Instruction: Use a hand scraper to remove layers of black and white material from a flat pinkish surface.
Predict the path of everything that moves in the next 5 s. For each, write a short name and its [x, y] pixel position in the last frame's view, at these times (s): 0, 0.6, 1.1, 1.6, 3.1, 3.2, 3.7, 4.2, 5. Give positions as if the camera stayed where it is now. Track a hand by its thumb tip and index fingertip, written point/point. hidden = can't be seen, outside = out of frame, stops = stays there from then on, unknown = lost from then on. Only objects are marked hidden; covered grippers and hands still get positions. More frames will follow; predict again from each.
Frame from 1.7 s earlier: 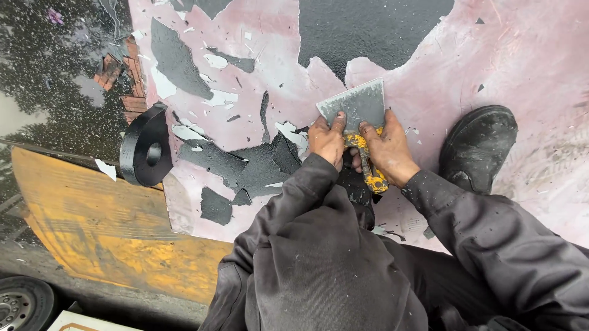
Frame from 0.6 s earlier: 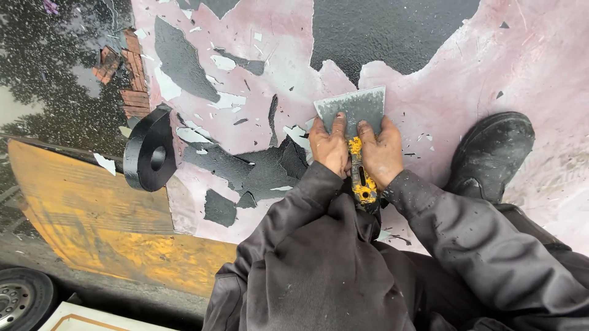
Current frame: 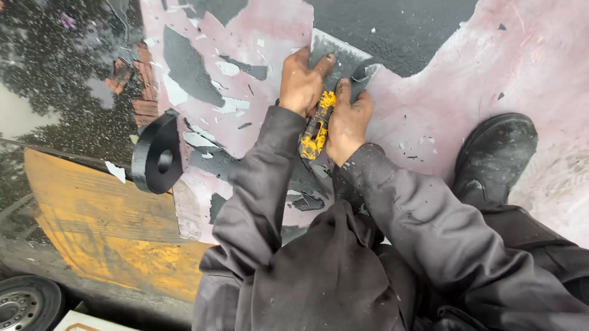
wide metal scraper with yellow handle: [329, 91] [340, 103] [334, 90] [339, 100] [343, 90] [351, 93] [349, 95] [350, 91] [323, 60]
left hand: [328, 54]/[322, 53] [324, 71]/[325, 77] [288, 77]/[285, 67] unknown
right hand: [343, 77]/[338, 81] [352, 83]/[350, 84] [345, 85]/[364, 67] [346, 111]/[343, 102] [352, 103]/[339, 112] [353, 105]/[341, 114] [348, 105]/[341, 117] [351, 103]/[348, 117] [324, 70]/[313, 86]

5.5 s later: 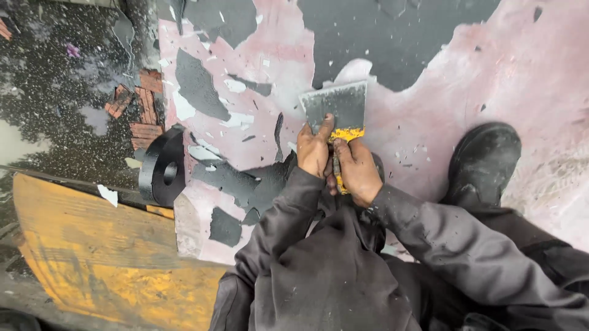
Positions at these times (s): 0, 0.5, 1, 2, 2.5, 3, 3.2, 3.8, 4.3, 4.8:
wide metal scraper with yellow handle: [341, 130] [337, 111] [354, 68] [334, 97] [337, 90] [335, 106] [327, 88] [324, 104] [338, 71] [328, 117]
left hand: [326, 116]/[328, 117] [325, 100]/[326, 104] [340, 53]/[332, 57] [316, 76]/[315, 81] [316, 74]/[320, 76] [316, 85]/[313, 89] [312, 75]/[307, 79] [306, 76]/[304, 83] [314, 52]/[315, 56] [311, 103]/[314, 105]
right hand: [337, 141]/[331, 149] [333, 120]/[327, 134] [350, 77]/[342, 91] [337, 103]/[338, 102] [341, 96]/[338, 94] [332, 110]/[331, 107] [327, 105]/[324, 108] [324, 104]/[323, 106] [338, 77]/[338, 80] [335, 117]/[329, 126]

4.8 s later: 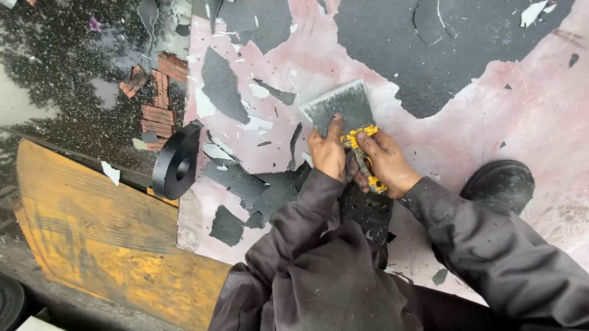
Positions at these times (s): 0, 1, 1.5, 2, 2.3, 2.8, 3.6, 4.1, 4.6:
wide metal scraper with yellow handle: [351, 132] [373, 58] [357, 143] [400, 34] [367, 140] [388, 119] [382, 140] [387, 123] [349, 77]
left hand: [336, 116]/[337, 118] [360, 40]/[355, 49] [350, 129]/[347, 129] [389, 34]/[390, 46] [360, 127]/[358, 131] [380, 111]/[382, 102] [375, 130]/[377, 131] [377, 94]/[379, 89] [335, 59]/[345, 66]
right hand: [359, 135]/[351, 142] [386, 60]/[376, 75] [371, 140]/[362, 151] [415, 47]/[400, 67] [382, 137]/[374, 151] [406, 115]/[396, 130] [397, 142]/[389, 160] [402, 115]/[390, 126] [352, 83]/[348, 96]

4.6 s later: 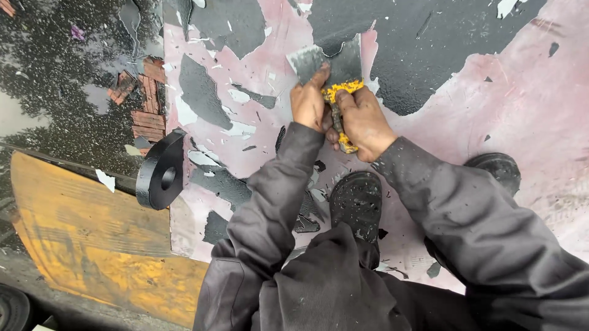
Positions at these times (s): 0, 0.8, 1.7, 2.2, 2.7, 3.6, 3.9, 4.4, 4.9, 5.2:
wide metal scraper with yellow handle: [336, 88] [342, 104] [353, 139] [368, 131] [401, 164] [413, 125] [406, 173] [398, 173] [414, 102] [386, 168]
broad dark gray paint flake: [336, 34] [345, 63] [271, 157] [278, 174] stops
left hand: [320, 70]/[332, 77] [325, 79]/[320, 73] [251, 161]/[257, 160] [364, 109]/[369, 110] [399, 152]/[395, 157] [384, 150]/[399, 156] [365, 157]/[372, 152] [393, 151]/[396, 155] [391, 86]/[393, 96] [372, 141]/[372, 136]
right hand: [338, 95]/[335, 107] [351, 103]/[345, 102] [353, 153]/[348, 155] [379, 131]/[372, 144] [404, 173]/[405, 161] [412, 121]/[443, 104] [404, 161]/[415, 150] [407, 166]/[413, 161] [418, 97]/[427, 88] [390, 160]/[396, 151]

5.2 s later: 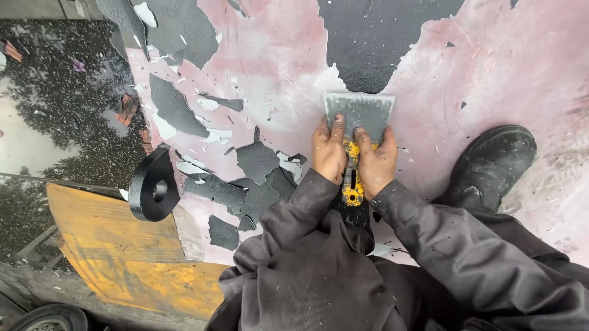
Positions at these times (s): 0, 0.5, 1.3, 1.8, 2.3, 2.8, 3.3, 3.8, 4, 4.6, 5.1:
wide metal scraper with yellow handle: [355, 143] [341, 47] [380, 150] [371, 156] [371, 153] [383, 125] [416, 159] [360, 134] [379, 141] [406, 55] [545, 79]
left hand: [335, 117]/[338, 113] [320, 19]/[324, 36] [360, 128]/[363, 132] [360, 129]/[358, 127] [362, 120]/[362, 120] [371, 98]/[365, 101] [401, 129]/[409, 130] [346, 125]/[352, 121] [356, 128]/[361, 123] [384, 170]/[381, 166] [271, 133]/[265, 125]
right hand: [355, 133]/[362, 123] [351, 28]/[367, 26] [382, 135]/[384, 129] [378, 143]/[382, 135] [378, 135]/[382, 130] [393, 120]/[396, 108] [425, 144]/[433, 136] [365, 115]/[371, 106] [384, 127]/[388, 118] [410, 29]/[426, 11] [536, 58]/[556, 46]

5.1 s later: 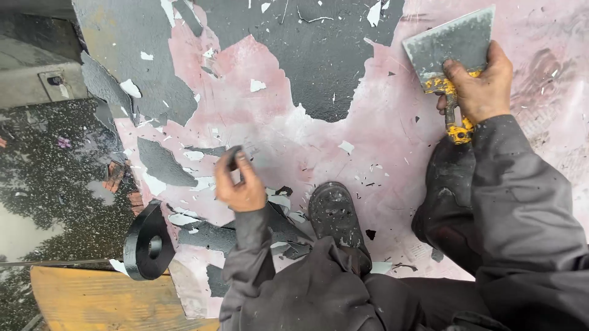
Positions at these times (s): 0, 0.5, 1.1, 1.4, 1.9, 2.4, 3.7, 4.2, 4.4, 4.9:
wide metal scraper with yellow handle: [454, 75] [429, 47] [351, 77] [426, 52] hidden hidden [200, 199] [193, 191] [199, 197] [184, 183]
left hand: [238, 158]/[232, 151] [113, 218]/[109, 230] [113, 213]/[113, 233] [113, 213]/[115, 228] [112, 218]/[129, 219] [112, 222]/[129, 224] [120, 218]/[123, 220] [117, 224]/[121, 225] [120, 222]/[115, 226] [116, 225]/[115, 224]
right hand: [442, 61]/[454, 49] [408, 40]/[414, 23] [348, 69]/[361, 51] [384, 58]/[391, 38] [231, 147]/[235, 129] [304, 118]/[305, 105] [184, 197]/[189, 181] [179, 191]/[182, 172] [186, 196]/[190, 180] [169, 186]/[171, 162]

